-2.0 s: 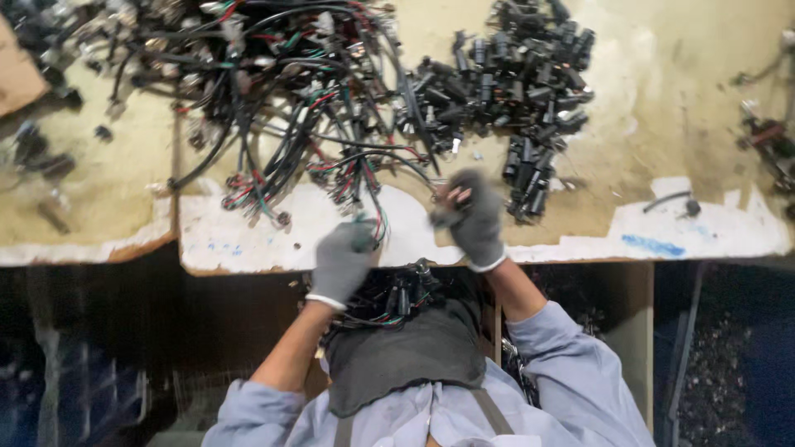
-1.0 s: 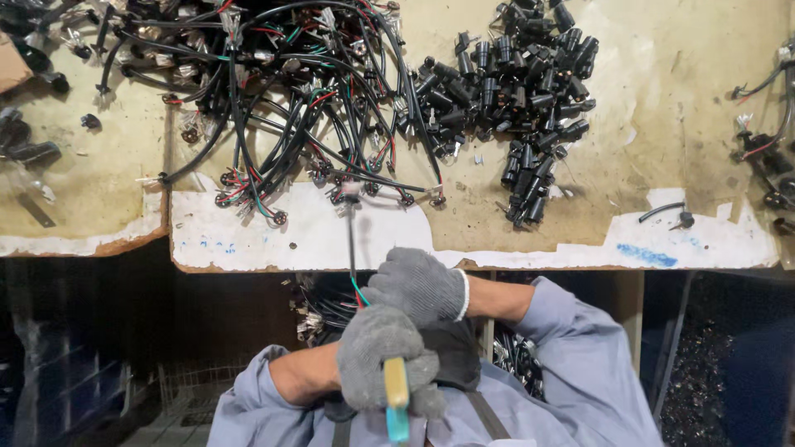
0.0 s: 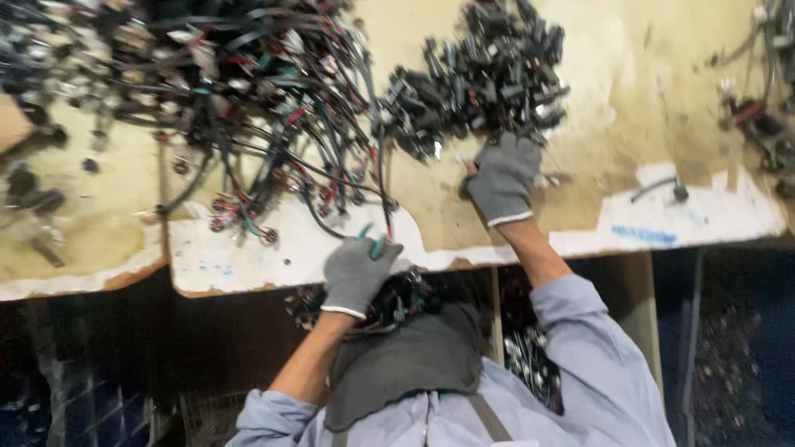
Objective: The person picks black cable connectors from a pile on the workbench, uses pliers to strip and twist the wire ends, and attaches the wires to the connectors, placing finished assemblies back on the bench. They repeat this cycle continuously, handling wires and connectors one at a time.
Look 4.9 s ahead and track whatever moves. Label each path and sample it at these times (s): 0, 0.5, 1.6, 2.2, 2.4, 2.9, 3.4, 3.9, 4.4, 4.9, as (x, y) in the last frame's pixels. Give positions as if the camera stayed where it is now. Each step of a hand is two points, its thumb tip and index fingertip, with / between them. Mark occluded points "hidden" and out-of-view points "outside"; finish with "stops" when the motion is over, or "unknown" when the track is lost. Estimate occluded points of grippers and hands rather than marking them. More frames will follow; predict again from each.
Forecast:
teal and yellow handled pliers: (373, 242) (364, 233) (364, 229) (344, 220) (369, 239) (331, 288) (348, 230) (359, 226) (318, 118) (329, 114)
black cylindrical connector: hidden (451, 168) (413, 248) (414, 261) (412, 268) hidden hidden hidden hidden hidden
black cable with red and green wires: (381, 186) (385, 181) (383, 177) (374, 191) (389, 220) (367, 236) (350, 319) hidden hidden hidden
left hand: (400, 250)/(375, 260) (366, 243)/(363, 237) (375, 253)/(363, 231) (374, 244)/(373, 248) (397, 263)/(393, 261) (373, 315)/(373, 309) (337, 236)/(330, 237) (344, 245)/(333, 232) (358, 127)/(317, 126) (361, 139)/(343, 128)
right hand: (466, 170)/(487, 163) (443, 173)/(456, 159) (398, 251)/(402, 235) (389, 279)/(406, 253) (392, 298)/(397, 253) (392, 305)/(388, 289) (401, 346)/(386, 330) (385, 163)/(402, 144) (412, 156)/(416, 134) (463, 173)/(474, 149)

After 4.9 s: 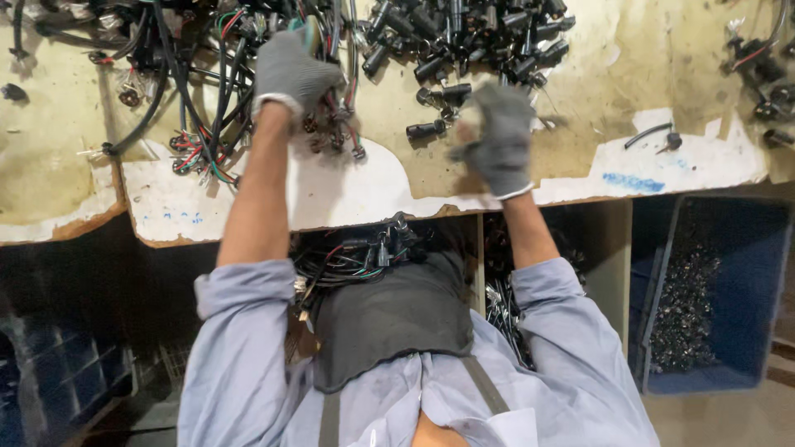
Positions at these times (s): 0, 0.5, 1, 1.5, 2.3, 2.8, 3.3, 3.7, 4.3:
teal and yellow handled pliers: (304, 35) (287, 122) (331, 174) (323, 152) (215, 190) (303, 311) (269, 145) (360, 146) (328, 181)
black cylindrical connector: (425, 130) (425, 130) (364, 125) (416, 167) (355, 210) hidden hidden hidden hidden
black cable with red and green wires: hidden hidden (334, 110) (332, 104) (358, 153) (333, 185) (331, 267) hidden hidden
black cable with red and green wires: hidden hidden hidden hidden hidden hidden hidden (347, 98) (333, 129)
pile of black connectors: (478, 31) (434, 74) (445, 0) stops
left hand: (342, 67)/(321, 54) (300, 116)/(296, 103) (356, 189)/(334, 175) (337, 164)/(333, 140) (281, 201)/(286, 198) (362, 293)/(353, 279) (306, 140)/(290, 138) (382, 173)/(354, 157) (328, 193)/(333, 179)
right hand: (456, 111)/(470, 83) (423, 120)/(427, 78) (388, 144)/(399, 126) (401, 164)/(412, 158) (351, 236)/(366, 209) (370, 252)/(362, 238) (384, 311)/(380, 281) (404, 160)/(417, 140) (446, 114)/(465, 109)

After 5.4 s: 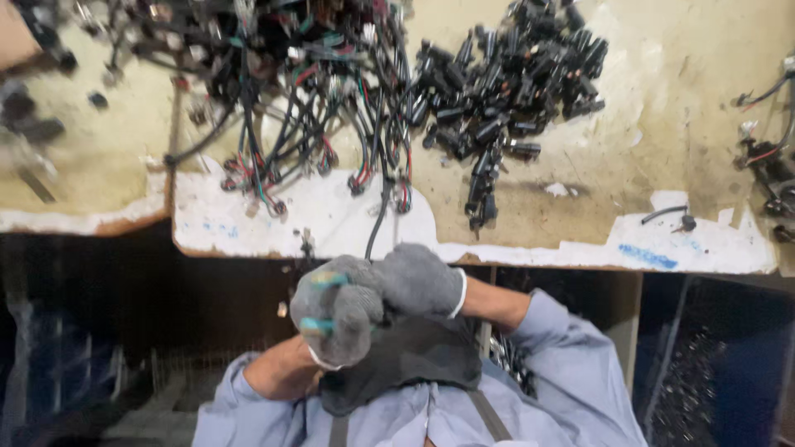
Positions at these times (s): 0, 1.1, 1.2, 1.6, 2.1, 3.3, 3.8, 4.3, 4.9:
teal and yellow handled pliers: (323, 302) (384, 213) (385, 211) (372, 239) (287, 216) (327, 215) (300, 188) (380, 229) (375, 224)
black cylindrical connector: hidden (478, 189) (473, 186) (424, 275) (418, 276) hidden hidden hidden hidden
black cable with red and green wires: hidden (381, 163) (383, 159) (403, 230) (418, 228) hidden hidden hidden hidden
black cylindrical connector: hidden hidden hidden hidden hidden hidden (499, 212) (673, 164) hidden
black cable with red and green wires: hidden hidden hidden hidden hidden (350, 165) (360, 163) (384, 178) (379, 172)
left hand: (363, 305)/(375, 310) (396, 235)/(383, 222) (397, 234)/(386, 219) (398, 269)/(396, 260) (352, 249)/(360, 257) (344, 219)/(338, 208) (336, 200)/(338, 195) (387, 240)/(385, 228) (390, 242)/(379, 227)
right hand: (373, 300)/(373, 282) (478, 186)/(481, 180) (495, 183)/(482, 173) (405, 301)/(414, 259) (397, 297)/(411, 271) (369, 188)/(391, 184) (480, 214)/(502, 202) (635, 151)/(653, 145) (465, 157)/(480, 137)

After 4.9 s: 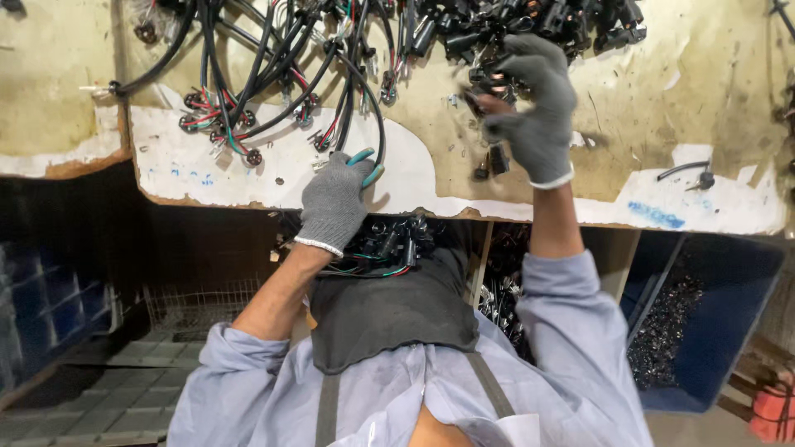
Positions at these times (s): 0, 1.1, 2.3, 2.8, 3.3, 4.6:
teal and yellow handled pliers: (368, 166) (388, 327) (334, 162) (394, 119) (363, 152) (328, 299)
black cable with red and green wires: (373, 106) (340, 191) hidden hidden hidden hidden
black cylindrical connector: (498, 159) (498, 159) (506, 176) (464, 191) hidden hidden
black cable with red and green wires: hidden hidden (392, 104) (389, 81) (390, 114) (394, 180)
small black-headed key: (481, 171) (481, 171) (478, 174) (435, 190) (480, 174) (480, 174)
left hand: (384, 188)/(373, 171) (423, 333)/(429, 309) (328, 161)/(323, 158) (395, 117)/(387, 103) (363, 163)/(365, 157) (398, 318)/(403, 290)
right hand: (476, 93)/(496, 67) (385, 264)/(387, 245) (488, 171)/(509, 157) (457, 206)/(459, 167) (446, 203)/(444, 207) (379, 268)/(386, 252)

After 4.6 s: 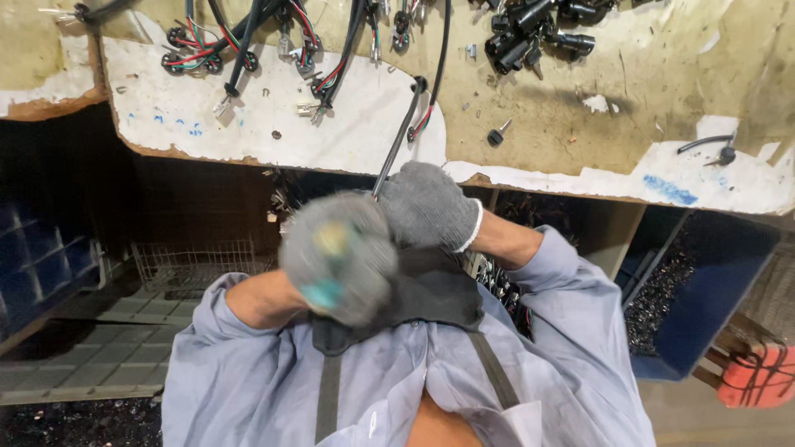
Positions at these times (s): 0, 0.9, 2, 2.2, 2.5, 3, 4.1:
teal and yellow handled pliers: (328, 263) (411, 111) (383, 293) (393, 190) (314, 64) (380, 98) (337, 207)
black cable with red and green wires: (443, 56) (424, 45) (367, 151) (257, 190) hidden hidden hidden
black cable with red and green wires: hidden hidden hidden hidden hidden (389, 35) (374, 111)
left hand: (402, 286)/(408, 257) (422, 140)/(409, 116) (414, 315)/(430, 269) (403, 211)/(406, 188) (327, 79)/(321, 77) (395, 126)/(380, 114) (388, 247)/(395, 212)
right hand: (380, 233)/(388, 216) (502, 67)/(510, 47) (392, 237)/(392, 214) (396, 253)/(381, 215) (454, 104)/(461, 77) (507, 26)/(535, 12) (400, 216)/(398, 186)

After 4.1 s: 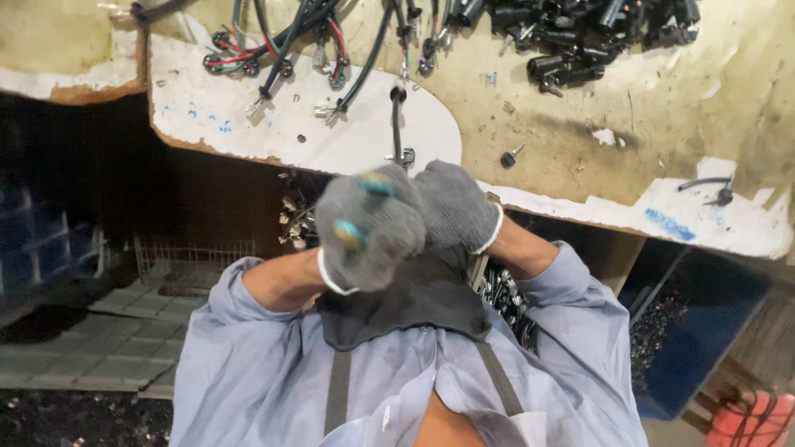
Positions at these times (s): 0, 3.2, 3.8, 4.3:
teal and yellow handled pliers: (361, 211) (358, 62) (309, 114) (383, 150)
pile of black connectors: (584, 35) (584, 35) (527, 74) (536, 61)
left hand: (407, 253)/(416, 220) (387, 76)/(379, 53) (348, 111)/(344, 92) (384, 163)/(385, 139)
right hand: (411, 228)/(412, 199) (748, 43)/(750, 12) (543, 109)/(574, 85) (444, 91)/(463, 75)

